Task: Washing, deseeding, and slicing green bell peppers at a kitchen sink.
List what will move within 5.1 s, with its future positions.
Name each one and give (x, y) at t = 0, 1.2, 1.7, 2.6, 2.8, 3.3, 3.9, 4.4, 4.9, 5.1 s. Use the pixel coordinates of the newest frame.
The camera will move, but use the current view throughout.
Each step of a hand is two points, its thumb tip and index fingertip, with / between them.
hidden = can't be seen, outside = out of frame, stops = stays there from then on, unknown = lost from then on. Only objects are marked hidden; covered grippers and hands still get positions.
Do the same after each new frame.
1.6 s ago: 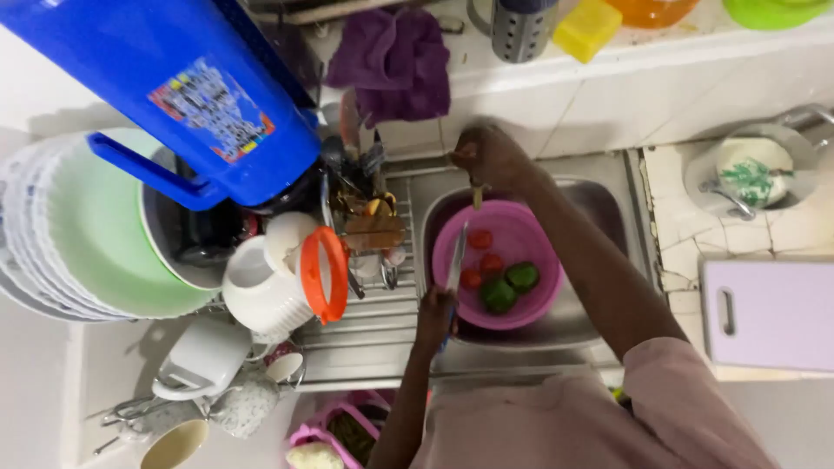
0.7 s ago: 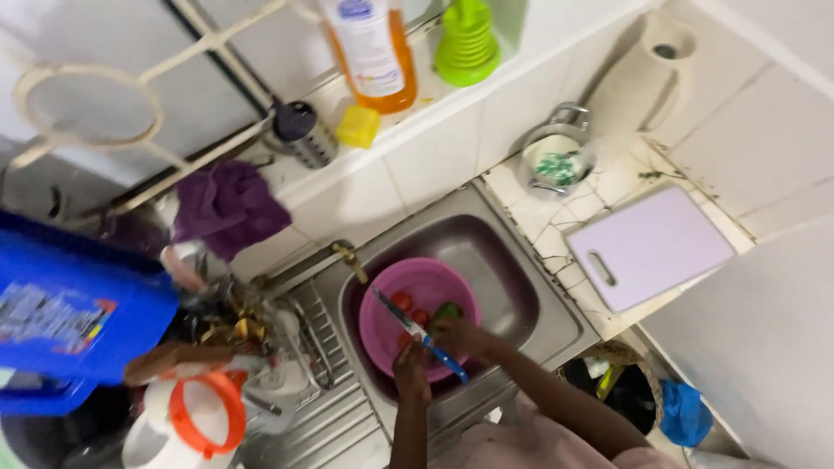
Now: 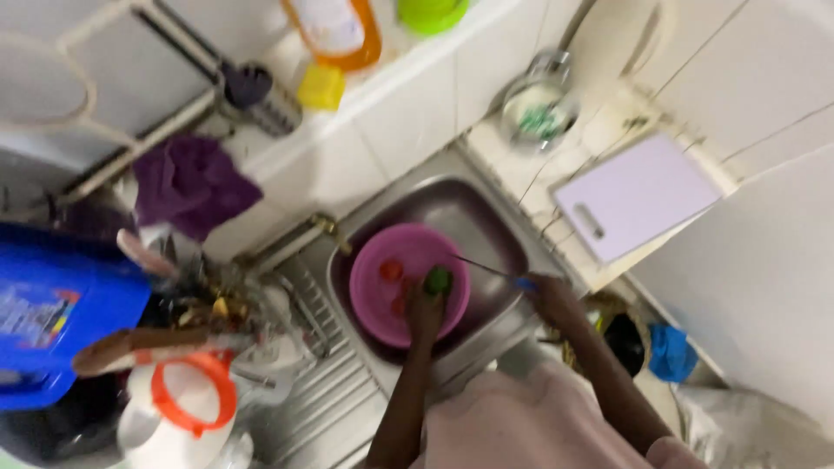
blue-handled kitchen knife: (506, 275) (560, 306) (573, 302) (584, 294) (580, 315) (577, 322) (575, 302) (622, 210) (633, 211) (656, 181)
cutting board with lilac and marbled sides: (636, 195) (636, 195) (636, 195) (636, 195) (636, 195) (636, 195) (636, 195) (641, 196) (622, 201) (614, 198)
green bell pepper: (438, 280) (443, 280) (416, 286) hidden hidden (428, 285) (423, 277) (433, 290) (468, 271) (478, 263)
left hand: (441, 292)/(425, 280) (457, 288)/(438, 268) (416, 265)/(412, 269) (426, 271)/(415, 277) (426, 263)/(412, 269) (429, 274)/(426, 272) (422, 260)/(421, 261) (425, 282)/(424, 278) (463, 260)/(461, 258) (472, 249)/(470, 246)
right hand: (522, 289)/(517, 279) (558, 315)/(557, 309) (567, 323)/(577, 333) (595, 335)/(596, 338) (581, 339)/(584, 354) (576, 349)/(576, 353) (576, 329)/(577, 330) (626, 234)/(634, 210) (636, 234)/(646, 211) (661, 206)/(674, 182)

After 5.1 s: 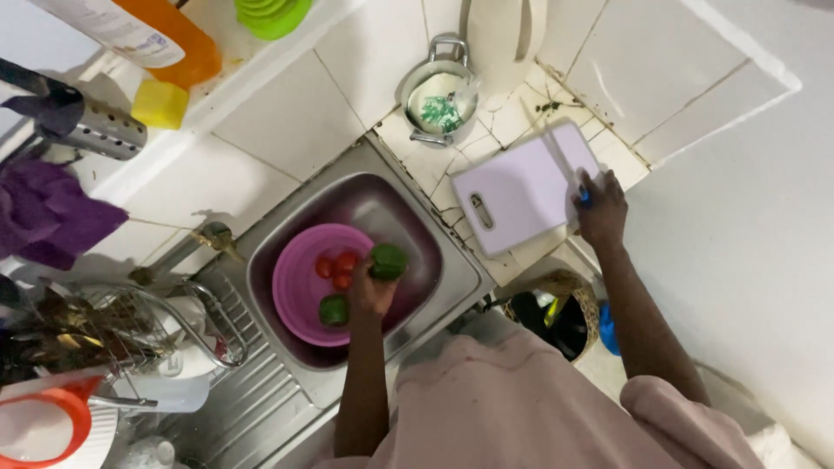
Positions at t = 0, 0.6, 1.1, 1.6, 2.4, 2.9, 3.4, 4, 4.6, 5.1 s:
blue-handled kitchen knife: (567, 169) (552, 191) (574, 170) (593, 194) (601, 180) (513, 197) (366, 184) (221, 238) (212, 222) (339, 231)
cutting board with lilac and marbled sides: (529, 188) (505, 196) (497, 200) (503, 215) (498, 206) (430, 285) (333, 310) (282, 289) (291, 253) (278, 302)
green bell pepper: (386, 262) (338, 286) (392, 262) (358, 274) (401, 278) (349, 342) (343, 400) (292, 358) (285, 322) (281, 379)
left hand: (372, 250)/(378, 246) (356, 288)/(326, 271) (392, 243)/(392, 247) (363, 255)/(350, 263) (398, 249)/(402, 239) (343, 316)/(352, 309) (324, 368)/(323, 349) (281, 326)/(271, 304) (276, 292)/(280, 276) (266, 347)/(270, 328)
right hand: (572, 194)/(583, 170) (557, 213)/(563, 191) (560, 197)/(563, 203) (559, 214)/(567, 212) (559, 207)/(565, 198) (494, 225)/(487, 248) (365, 215)/(356, 219) (212, 250)/(207, 236) (205, 250)/(225, 248) (336, 257)/(335, 252)

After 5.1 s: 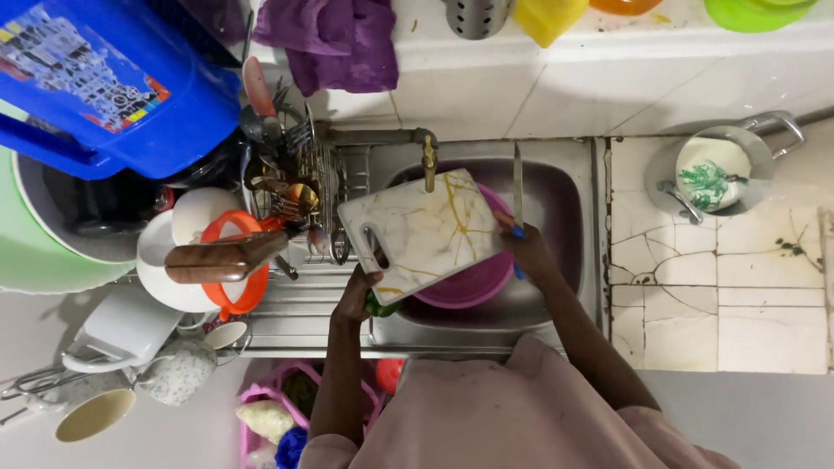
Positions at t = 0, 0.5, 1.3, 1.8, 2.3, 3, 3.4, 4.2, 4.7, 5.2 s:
blue-handled kitchen knife: (517, 208) (436, 194) (402, 166) (406, 133) (476, 145) (708, 359) (732, 353) (612, 323) (725, 353) (704, 361)
cutting board with lilac and marbled sides: (422, 234) (440, 237) (434, 254) (435, 253) (442, 251) (615, 280) (661, 288) (689, 286) stops
green bell pepper: (380, 304) (388, 302) (387, 322) (389, 322) (393, 323) (499, 300) (535, 305) (576, 318) (673, 290) (684, 289)
left hand: (390, 269)/(392, 247) (393, 269)/(394, 249) (394, 290)/(393, 263) (392, 293)/(395, 267) (398, 291)/(396, 263) (514, 276)/(528, 266) (533, 302)/(549, 273) (581, 320)/(576, 291) (656, 305)/(680, 280) (674, 302)/(690, 282)
right hand: (499, 231)/(494, 221) (446, 176)/(426, 158) (421, 175)/(433, 164) (419, 153)/(421, 148) (466, 156)/(462, 144) (675, 345)/(671, 349) (718, 362)/(728, 364) (578, 335)/(599, 311) (689, 385)/(713, 366) (681, 399)/(691, 382)

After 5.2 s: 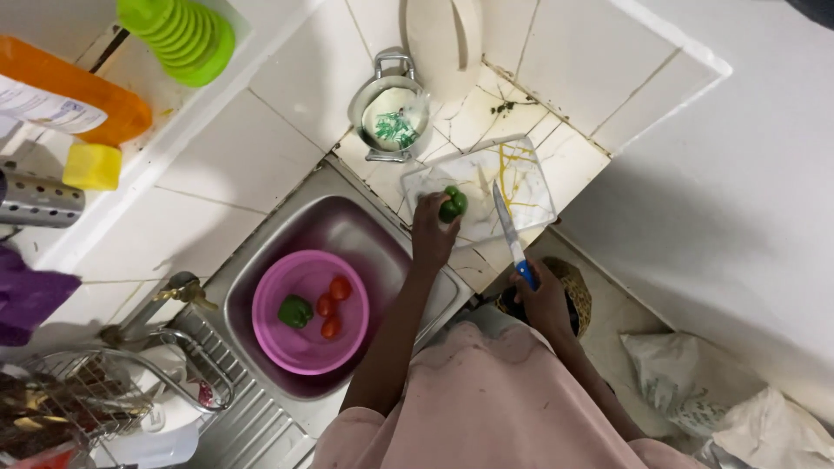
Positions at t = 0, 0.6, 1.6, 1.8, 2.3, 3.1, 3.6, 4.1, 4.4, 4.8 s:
blue-handled kitchen knife: (512, 237) (486, 217) (488, 214) (480, 201) (486, 209) (480, 211) (485, 220) (489, 230) (517, 198) (457, 156)
green bell pepper: (452, 203) (471, 198) (478, 191) (478, 191) (476, 191) (474, 195) (471, 189) (464, 185) (454, 187) (459, 193)
left hand: (458, 217)/(449, 196) (475, 212)/(470, 197) (480, 207)/(476, 186) (481, 202)/(481, 183) (480, 201)/(485, 184) (492, 206)/(481, 183) (485, 199)/(478, 177) (473, 187)/(463, 163) (456, 185)/(448, 165) (455, 201)/(445, 174)
right hand: (519, 278)/(524, 258) (502, 260)/(497, 227) (505, 259)/(505, 228) (495, 242)/(498, 219) (502, 254)/(504, 224) (492, 244)/(497, 227) (499, 254)/(502, 247) (500, 259)/(510, 252) (512, 239)/(523, 230) (467, 199)/(471, 174)

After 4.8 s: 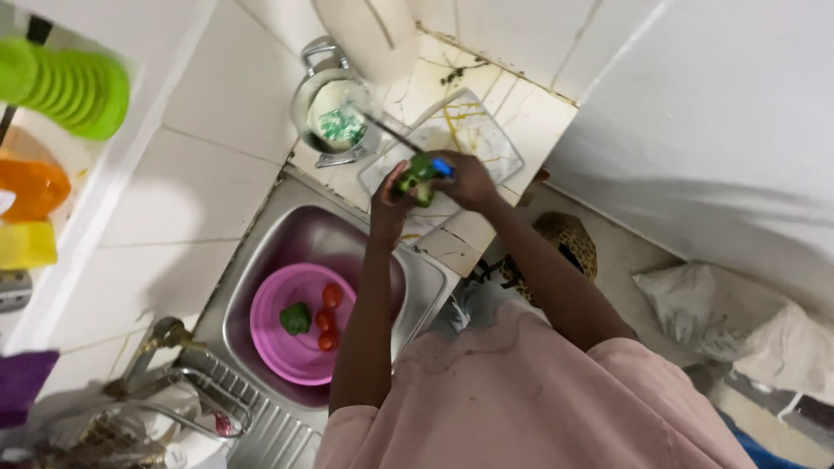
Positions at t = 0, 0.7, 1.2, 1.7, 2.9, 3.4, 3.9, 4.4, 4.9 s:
blue-handled kitchen knife: (407, 143) (472, 116) (441, 125) (518, 168) (434, 256) (388, 282) (430, 262) (437, 247) (463, 209)
green bell pepper: (420, 180) (414, 165) (408, 169) (401, 172) stops
green bell pepper: (296, 318) (296, 318) (296, 318) (296, 318) (305, 320) (301, 312) (309, 301) (339, 282) (441, 187)
green bell pepper half: hidden (455, 158) (462, 114) (454, 146) stops
left hand: (416, 190)/(402, 163) (434, 171)/(401, 148) (419, 183)/(392, 157) (368, 246)/(365, 243) (285, 316)/(302, 318) (283, 311)/(304, 303) (305, 309)/(314, 307) (330, 287)/(330, 284) (449, 188)/(429, 180)
right hand: (427, 185)/(426, 158) (469, 148)/(470, 152) (459, 135)/(460, 123) (512, 199)/(509, 190) (441, 273)/(444, 274) (402, 300)/(405, 293) (437, 279)/(441, 282) (452, 283)/(446, 258) (474, 240)/(479, 227)

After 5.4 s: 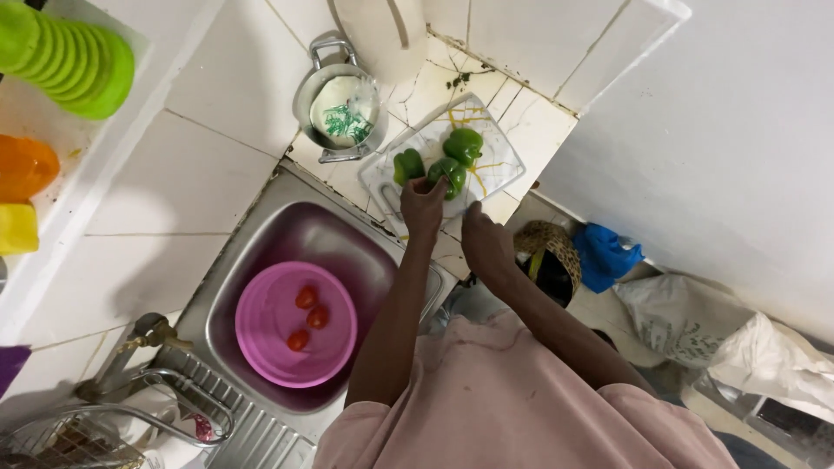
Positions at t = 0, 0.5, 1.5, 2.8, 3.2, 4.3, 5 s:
blue-handled kitchen knife: (463, 193) (463, 191) (462, 196) (484, 135) (522, 144) (523, 198) (518, 130)
green bell pepper: (408, 167) (408, 167) (408, 167) (408, 167) (408, 167) (391, 170) (386, 218)
green bell pepper: (447, 177) (448, 176) (444, 160) (418, 184) (444, 182) (431, 185) (431, 185)
green bell pepper half: hidden hidden hidden (465, 168) (517, 149) (484, 163) (484, 163)
left hand: (448, 176)/(431, 179) (441, 174)/(430, 179) (454, 170)/(433, 140) (426, 202)/(418, 166) (450, 200)/(445, 172) (397, 176)/(379, 160) (370, 209)/(378, 208)
right hand: (469, 231)/(477, 212) (471, 234)/(476, 204) (476, 244)/(480, 224) (472, 166)/(485, 148) (514, 154)/(527, 147) (501, 223)/(510, 226) (523, 155)/(521, 150)

